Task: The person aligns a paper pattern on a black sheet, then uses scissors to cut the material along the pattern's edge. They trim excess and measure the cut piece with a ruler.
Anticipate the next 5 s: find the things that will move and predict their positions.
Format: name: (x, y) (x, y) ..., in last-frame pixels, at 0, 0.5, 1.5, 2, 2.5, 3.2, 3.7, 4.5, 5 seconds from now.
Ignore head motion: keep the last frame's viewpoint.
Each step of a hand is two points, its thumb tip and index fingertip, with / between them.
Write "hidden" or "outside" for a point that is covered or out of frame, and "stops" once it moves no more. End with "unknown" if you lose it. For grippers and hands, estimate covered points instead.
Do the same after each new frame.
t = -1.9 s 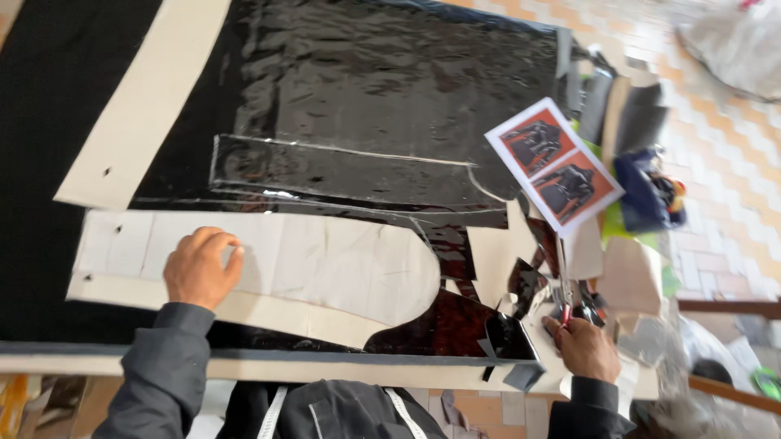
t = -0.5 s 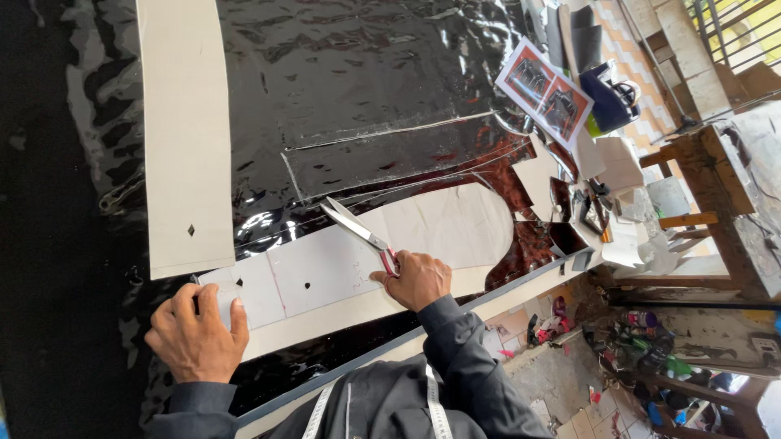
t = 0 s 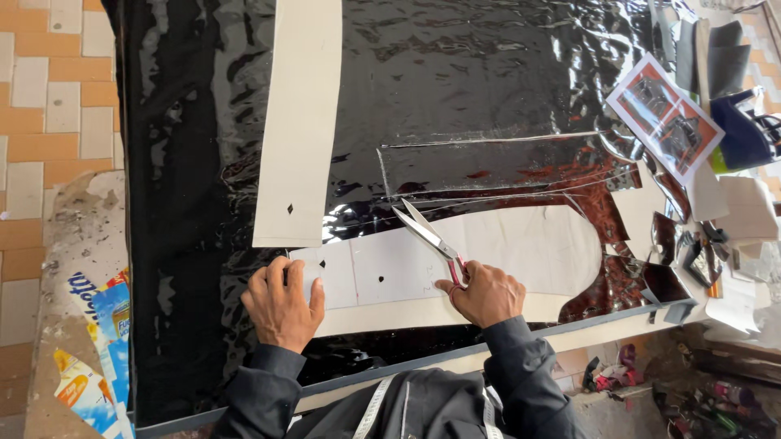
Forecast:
red-handled scissors: (444, 250) (431, 240) (419, 233) (409, 235) (405, 242) (402, 231) (402, 216) (507, 314) (474, 195)
left hand: (315, 283)/(298, 264) (313, 284)/(295, 266) (321, 287)/(304, 267) (322, 286)/(303, 268) (322, 287)/(304, 268) (322, 289)/(304, 270) (323, 291)/(305, 271) (365, 152)/(371, 141) (371, 163)/(376, 142)
right hand: (435, 283)/(468, 285) (418, 273)/(449, 274) (402, 265)/(438, 271) (399, 257)/(420, 282) (408, 249)/(406, 281) (392, 234)/(399, 264) (390, 222)/(385, 243) (499, 343)/(495, 360) (477, 226)/(491, 234)

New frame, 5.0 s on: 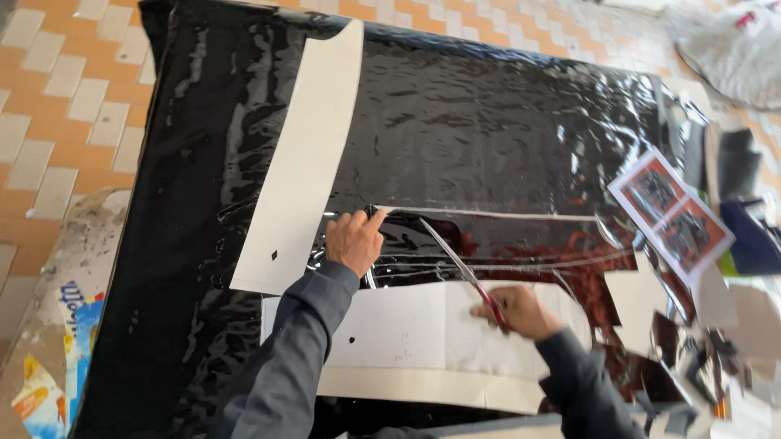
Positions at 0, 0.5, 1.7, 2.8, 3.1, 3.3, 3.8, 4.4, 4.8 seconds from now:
red-handled scissors: (473, 280) (454, 208) (648, 375) (672, 363) stops
wide white sleeve pattern with rounded end: (427, 341) (427, 341) (427, 341) (427, 341) (460, 360) (439, 342) (432, 364) (425, 361) (444, 364)
long narrow cream paper pattern: (309, 152) (309, 152) (309, 152) (309, 152) (309, 152) (314, 161) (285, 154) stops
left hand: (375, 231)/(382, 211) (369, 232)/(382, 213) (372, 321)/(369, 303) (360, 413)/(355, 398) (305, 359)/(298, 335) (302, 323)/(302, 299) (264, 388)/(245, 371) (240, 386)/(220, 370) (283, 347)/(268, 332)
right hand: (474, 312)/(489, 321) (454, 231)/(479, 231) (627, 378)/(644, 392) (577, 366)/(593, 351) (572, 368)/(594, 357) (567, 364)/(588, 353) (576, 371)/(597, 358) (597, 376)/(593, 347) (620, 321)/(625, 306)

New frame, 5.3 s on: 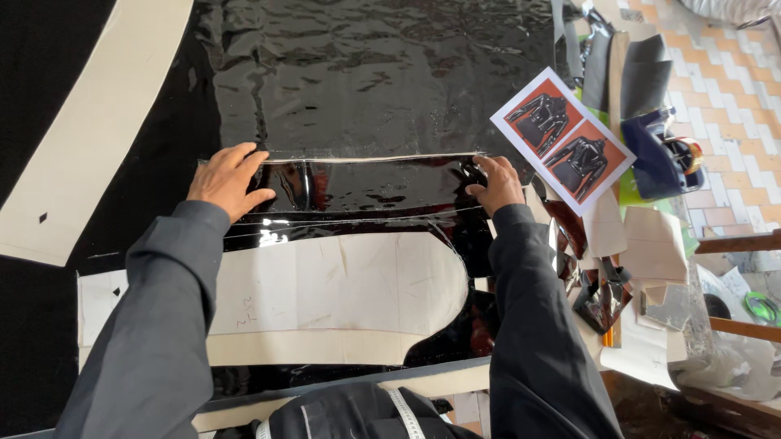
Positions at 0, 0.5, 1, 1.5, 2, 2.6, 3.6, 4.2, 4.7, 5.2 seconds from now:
red-handled scissors: (552, 305) (552, 305) (552, 305) (552, 305) (552, 305) (552, 305) (552, 305) (552, 305) (552, 298) (572, 309)
black vinyl strip with grey backing: (360, 184) (358, 193) (304, 270) (242, 287) (243, 293) (247, 287) (252, 283) (237, 284) (260, 295) (272, 289)
left hand: (270, 193)/(262, 151) (264, 200)/(271, 155) (168, 286)/(173, 270) (85, 333)/(99, 315) (85, 336)/(87, 315) (108, 339)/(92, 323) (114, 334)/(100, 316) (103, 333)/(92, 321) (351, 310)/(353, 292) (398, 284)/(395, 268)
right hand: (470, 189)/(479, 158) (509, 191)/(492, 172) (465, 255)/(449, 246) (422, 266)/(405, 248) (411, 268)/(395, 256) (418, 274)/(402, 259) (413, 266)/(402, 259) (413, 271)/(395, 257) (536, 323)/(556, 309) (565, 324)/(560, 329)

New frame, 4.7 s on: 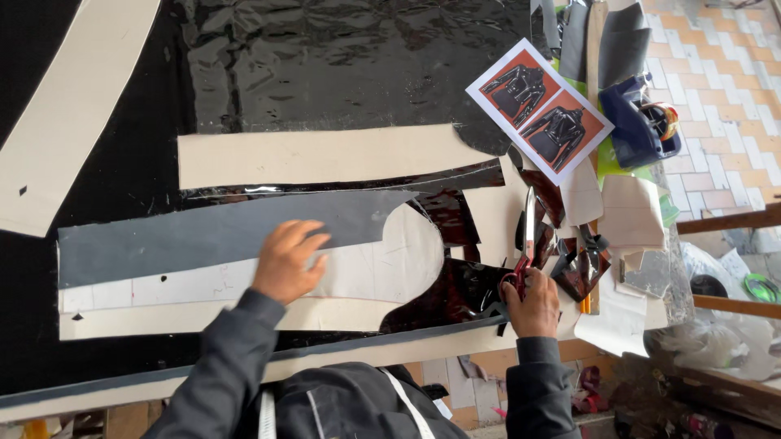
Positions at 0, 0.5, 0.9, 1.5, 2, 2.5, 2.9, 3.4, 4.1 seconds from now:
red-handled scissors: (526, 259) (556, 268) (479, 273) (456, 229) (486, 231) (520, 268) (509, 273) (508, 258) (494, 271)
black vinyl strip with grey backing: (232, 234) (245, 231) (255, 225) (252, 215) (258, 218) (259, 221) (261, 224) (258, 226) (246, 228)
left hand: (320, 256)/(323, 238) (370, 238)/(368, 222) (369, 222)/(368, 215) (374, 225)/(373, 214) (372, 219)/(371, 210) (373, 225)/(372, 215) (374, 228)/(372, 218) (376, 230)/(373, 217) (382, 259)/(362, 222)
right hand: (510, 283)/(530, 269) (539, 284)/(534, 291) (476, 295)/(477, 319) (451, 260)/(465, 283) (478, 254)/(475, 274) (503, 287)/(509, 310) (486, 296)/(513, 316) (489, 281)/(505, 286) (403, 301)/(414, 298)

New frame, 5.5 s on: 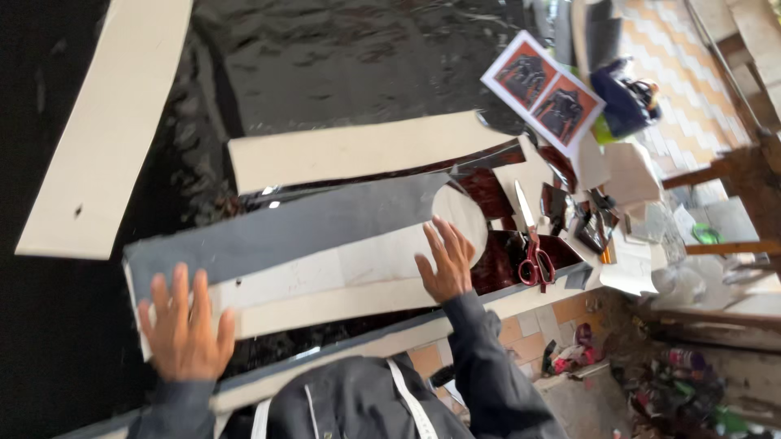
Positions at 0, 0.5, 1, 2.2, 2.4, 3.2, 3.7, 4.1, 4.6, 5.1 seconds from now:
black vinyl strip with grey backing: (299, 227) (299, 227) (299, 227) (308, 200) (315, 203) (314, 233) (315, 237) (311, 235) (309, 240) (307, 229)
right hand: (418, 254)/(428, 226) (481, 286)/(496, 278) (479, 292)/(489, 288) (457, 182)/(452, 181) (458, 185)/(452, 180) (460, 211)/(435, 195) (437, 229)/(433, 206) (434, 231)/(432, 210) (437, 229)/(436, 206) (520, 286)/(522, 287)

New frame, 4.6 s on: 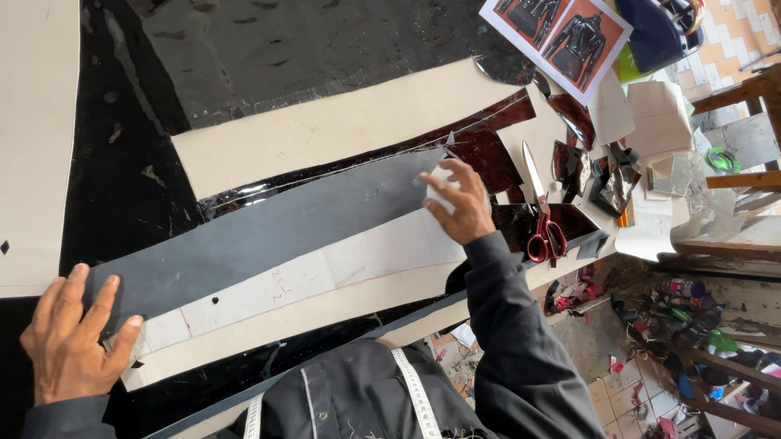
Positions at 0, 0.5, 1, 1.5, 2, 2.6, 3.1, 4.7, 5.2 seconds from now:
metal ruler: hidden hidden hidden hidden hidden hidden hidden (639, 47) (428, 224)
cream paper scrap: (611, 112) (611, 112) (611, 112) (611, 112) (611, 112) (647, 38) (594, 74) hidden hidden
left hand: (132, 318)/(106, 291) (108, 349)/(92, 332) (285, 376)/(288, 358) (380, 366)/(382, 353) (414, 362)/(416, 348) (436, 360)/(436, 344) (387, 383)/(385, 354) (397, 212)/(402, 203) (398, 212)/(395, 190)
right hand: (424, 202)/(421, 176) (519, 257)/(521, 258) (504, 279)/(500, 265) (629, 214)/(633, 201) (654, 162)/(664, 151) (695, 24)/(681, 32) (598, 120)/(598, 108) (602, 140)/(595, 123) (454, 245)/(459, 233)

